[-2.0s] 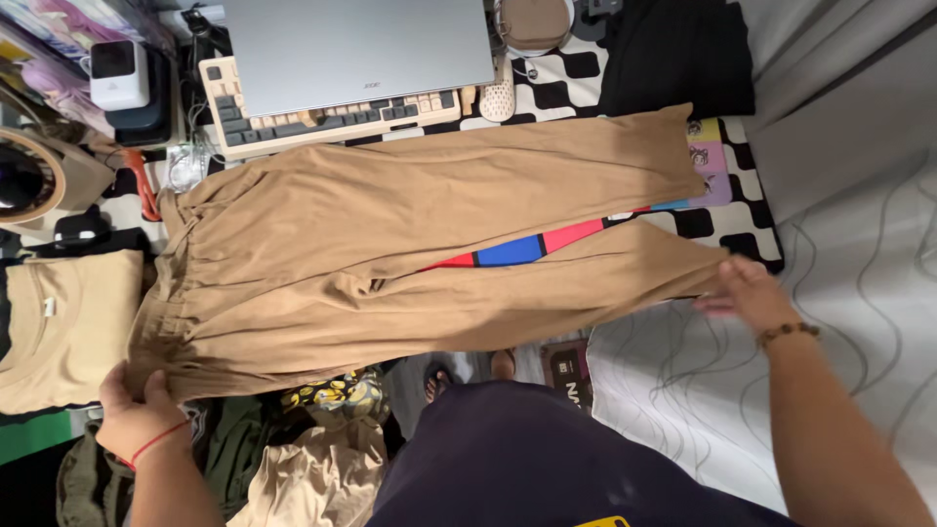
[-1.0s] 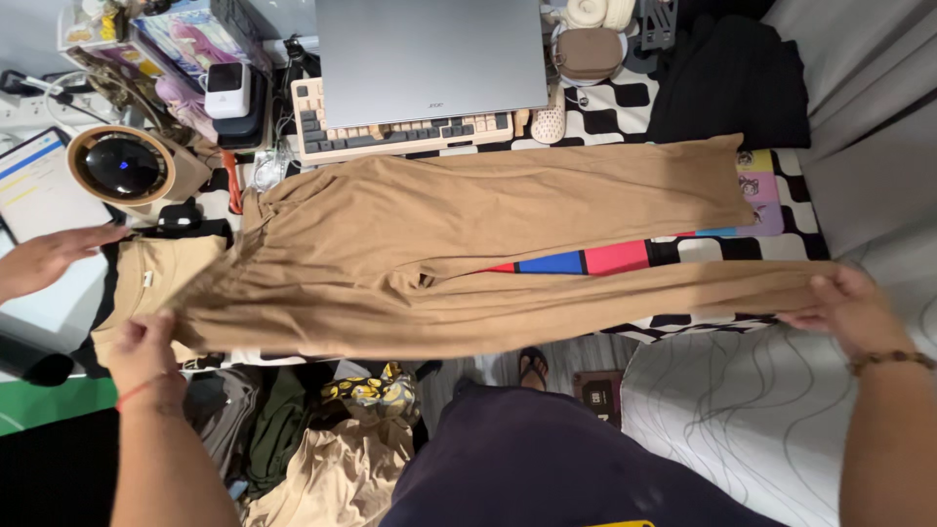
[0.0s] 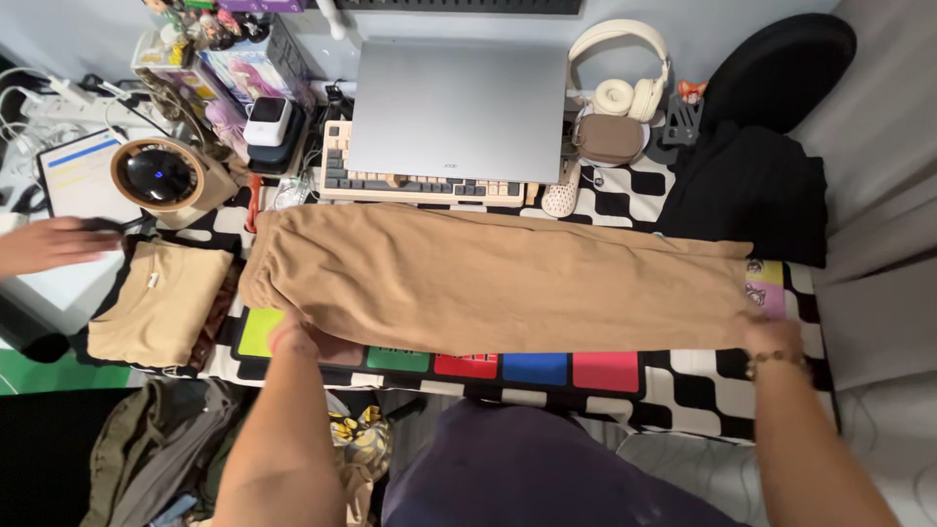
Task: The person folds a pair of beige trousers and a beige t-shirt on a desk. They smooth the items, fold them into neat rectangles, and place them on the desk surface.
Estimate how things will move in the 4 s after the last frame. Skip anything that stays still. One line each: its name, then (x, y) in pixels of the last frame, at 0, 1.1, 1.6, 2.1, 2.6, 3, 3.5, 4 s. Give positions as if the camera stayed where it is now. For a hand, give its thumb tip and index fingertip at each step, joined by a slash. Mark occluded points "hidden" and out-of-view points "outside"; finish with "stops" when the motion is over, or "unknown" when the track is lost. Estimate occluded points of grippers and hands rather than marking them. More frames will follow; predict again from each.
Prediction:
beige trousers: (498, 281) (459, 280) (476, 324) (470, 333) (484, 307) (459, 303) (476, 315) (473, 313)
left hand: (293, 300)/(298, 314) (244, 280)/(255, 256) (238, 334)/(212, 340) (378, 273)/(371, 263) (331, 248)/(328, 247) (457, 389)/(464, 355) (440, 340)/(435, 335) (421, 374)/(430, 355)
right hand: (736, 307)/(765, 314) (726, 298)/(741, 286) (748, 342)/(764, 342) (751, 316)/(759, 320) (775, 289)/(784, 293) (719, 330)/(739, 330) (744, 340)/(750, 344) (739, 349)/(747, 352)

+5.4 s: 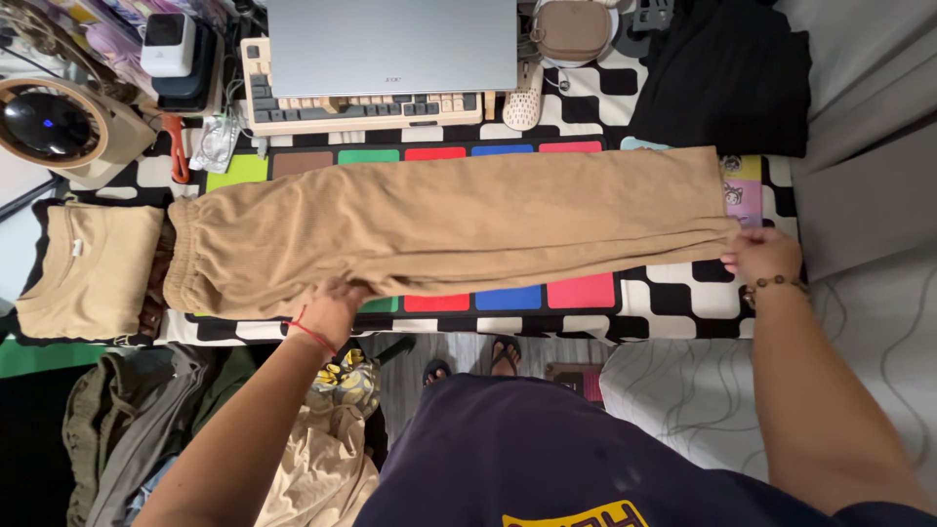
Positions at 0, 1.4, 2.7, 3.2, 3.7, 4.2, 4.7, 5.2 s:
beige trousers: (439, 227) (442, 225) (440, 231) (432, 235) (434, 240) (424, 238) (442, 242) (422, 234)
left hand: (351, 307)/(365, 286) (354, 282)/(357, 270) (371, 304)/(375, 292) (394, 349)/(414, 326) (404, 333)/(420, 317) (425, 291)/(394, 231) (418, 286)/(380, 235) (299, 257)/(269, 230)
right hand: (734, 236)/(736, 233) (729, 240)/(725, 249) (741, 217)/(739, 215) (742, 220)/(736, 226) (749, 237)/(745, 238) (701, 172)/(720, 170) (629, 146)/(653, 130) (485, 221)/(491, 177)

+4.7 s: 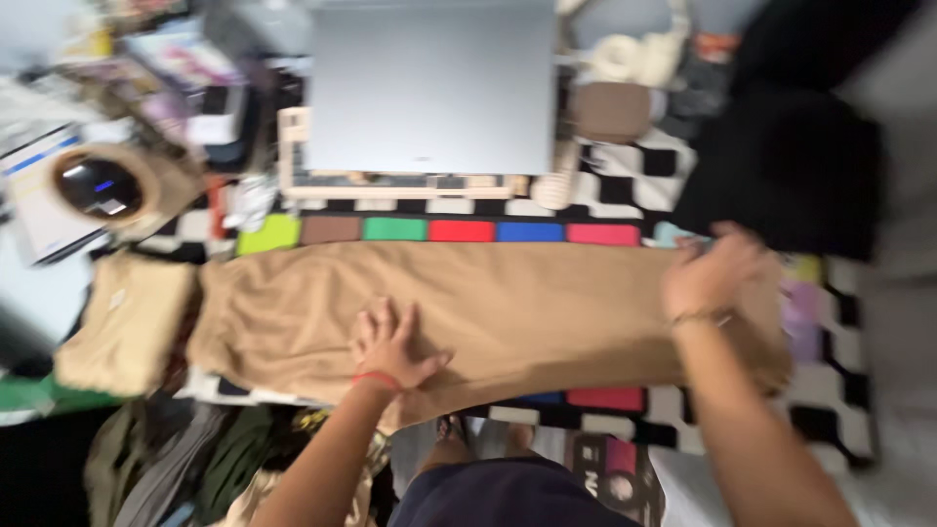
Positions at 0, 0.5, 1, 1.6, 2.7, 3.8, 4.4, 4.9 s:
beige trousers: (476, 322) (455, 307) (431, 309) (448, 321) (418, 326) (386, 307) (336, 320) (334, 309)
left hand: (446, 364)/(412, 303) (328, 317)/(302, 286) (322, 295)/(305, 257) (342, 295)/(323, 256) (479, 289)/(509, 289) (459, 320)/(436, 279) (415, 297)/(432, 292) (408, 291)/(383, 268)
right hand: (691, 240)/(720, 227) (523, 300)/(534, 255) (505, 262)/(510, 220) (669, 307)/(705, 285) (601, 315)/(614, 298) (560, 326)/(569, 315) (439, 368)/(427, 319) (449, 352)/(440, 317)

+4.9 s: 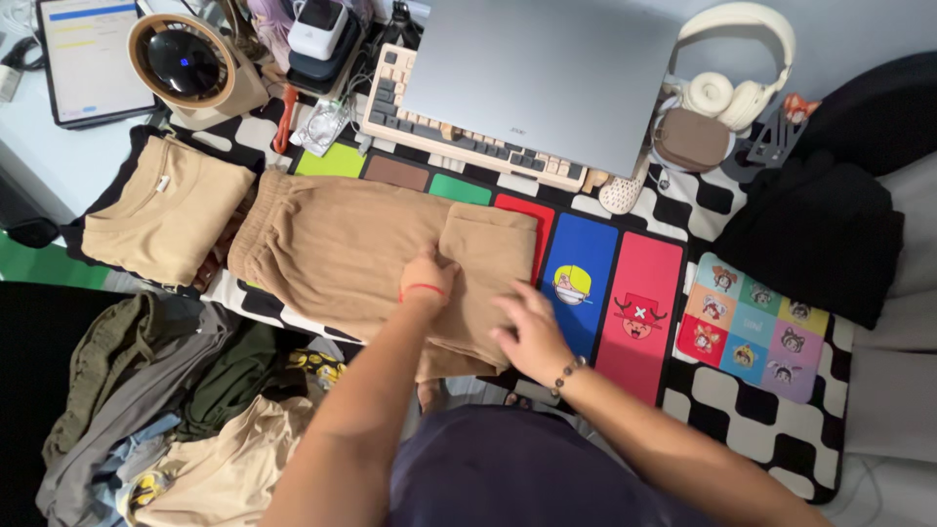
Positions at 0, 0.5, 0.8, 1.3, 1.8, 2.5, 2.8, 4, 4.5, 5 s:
beige trousers: (388, 266) (381, 266) (385, 264) (437, 271) (384, 258) (356, 249) (353, 253) (441, 204) (661, 247) (839, 265)
left hand: (456, 268)/(436, 241) (439, 266)/(417, 236) (462, 295)/(452, 253) (513, 265)/(496, 240) (350, 247)/(364, 227) (354, 246)/(337, 199) (328, 313)/(327, 254) (357, 148)/(420, 150) (602, 210)/(656, 193) (800, 222)/(853, 223)
right hand: (495, 332)/(496, 298) (492, 310)/(518, 288) (487, 298)/(504, 286) (529, 274)/(531, 258) (364, 298)/(344, 268) (347, 235)/(345, 192) (382, 204)/(379, 170) (411, 291)/(415, 257) (759, 272)/(707, 258) (928, 302)/(873, 265)

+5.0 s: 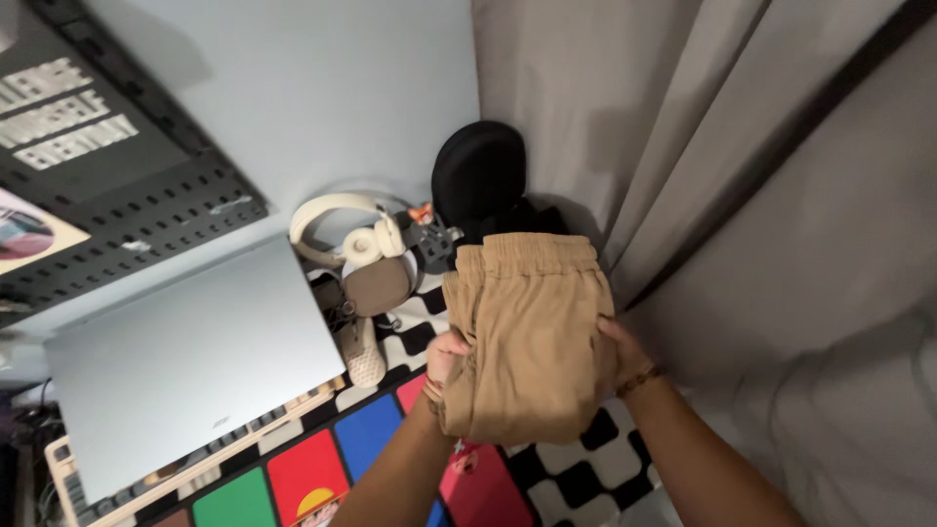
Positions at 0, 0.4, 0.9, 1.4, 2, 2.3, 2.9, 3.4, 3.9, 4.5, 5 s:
beige trousers: (527, 337) (537, 267) (543, 278) (548, 266) hidden hidden hidden hidden hidden (543, 224) (543, 224)
beige t-shirt: outside outside outside outside outside outside outside outside outside outside (254, 462)
left hand: (464, 343)/(499, 310) (496, 272)/(480, 267) (488, 302)/(470, 289) (236, 497)/(232, 479) outside outside outside outside unknown
right hand: (597, 314)/(560, 300) (585, 227)/(599, 219) (516, 268)/(524, 225) (491, 287)/(488, 244) outside outside outside outside outside outside (434, 397)/(425, 399)

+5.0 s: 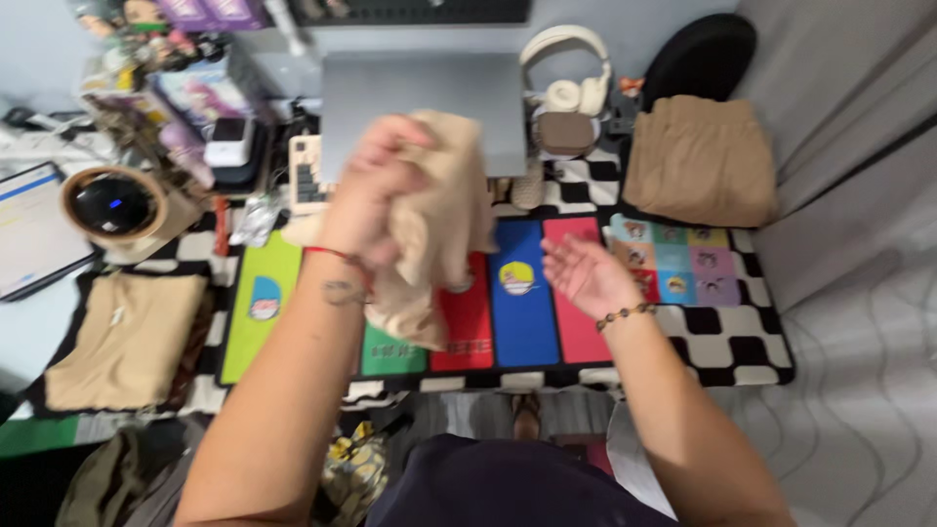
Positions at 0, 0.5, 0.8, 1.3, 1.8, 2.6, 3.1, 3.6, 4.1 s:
beige t-shirt: (427, 227) (532, 210) (499, 247) (461, 250) (449, 260) (450, 249) (485, 255) (507, 271) (441, 268)
left hand: (422, 181)/(417, 141) (400, 133)/(401, 119) (512, 262)/(507, 243) (464, 249)/(470, 252) (470, 278)/(492, 256) (342, 251)/(366, 228) (578, 239)/(604, 248) (521, 243)/(505, 236) (308, 214)/(320, 211)
right hand: (578, 243)/(569, 241) (601, 216)/(565, 221) (548, 247)/(538, 244) (495, 251)/(491, 245) (480, 260)/(486, 257) (583, 242)/(553, 234) (462, 251)/(460, 227) (494, 188)/(457, 175) (559, 227)/(524, 230)

